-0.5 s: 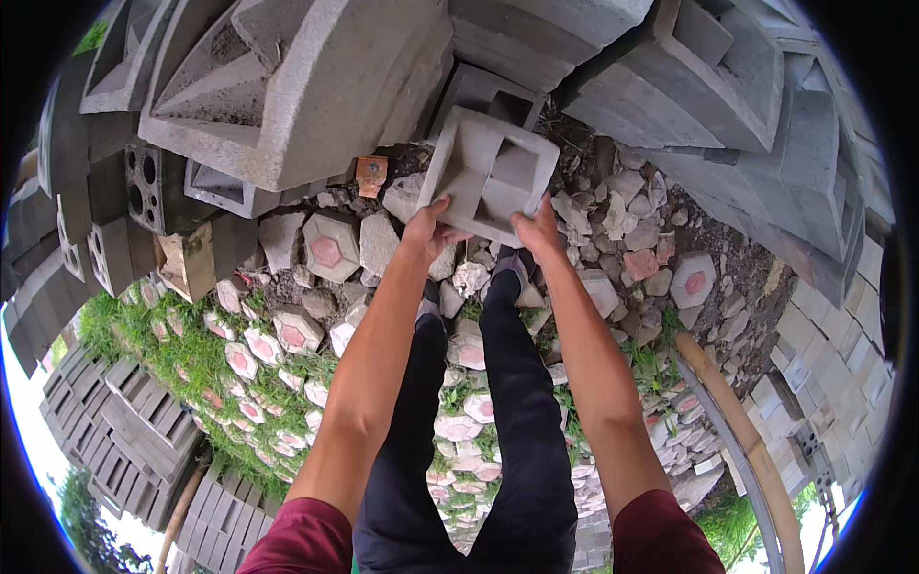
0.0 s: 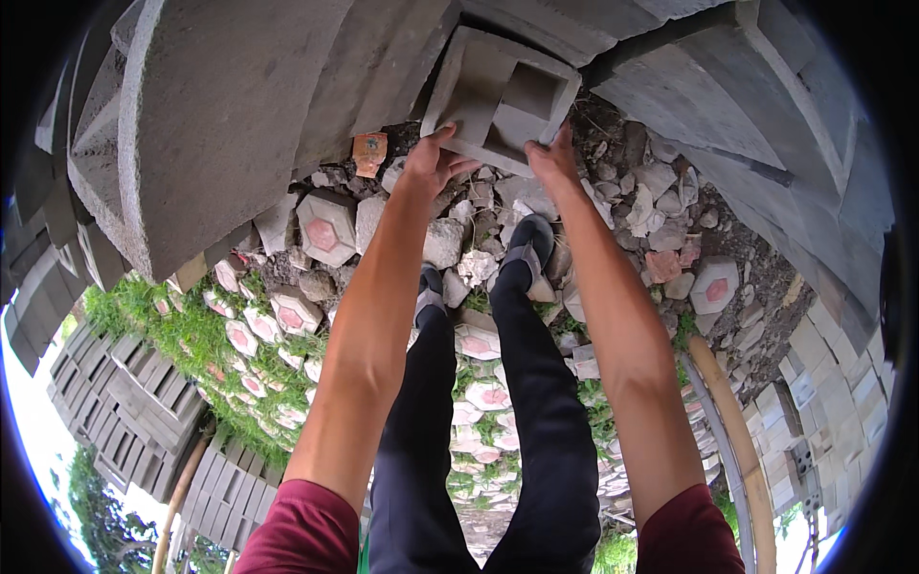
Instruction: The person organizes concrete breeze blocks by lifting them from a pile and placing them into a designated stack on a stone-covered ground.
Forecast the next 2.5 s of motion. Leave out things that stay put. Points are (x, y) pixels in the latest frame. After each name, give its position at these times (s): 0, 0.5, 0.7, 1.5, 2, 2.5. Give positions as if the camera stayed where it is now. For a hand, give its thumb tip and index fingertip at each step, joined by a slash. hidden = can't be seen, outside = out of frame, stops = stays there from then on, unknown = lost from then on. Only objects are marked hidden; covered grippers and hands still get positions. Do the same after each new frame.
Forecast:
left hand: (453, 124)/(462, 126) (452, 119)/(456, 122) (451, 158)/(453, 154) (547, 497)/(541, 438) (526, 548)/(533, 527) outside
right hand: (525, 142)/(565, 114) (520, 136)/(564, 109) (510, 183)/(560, 159) (537, 542)/(564, 513) (503, 556)/(516, 542) outside

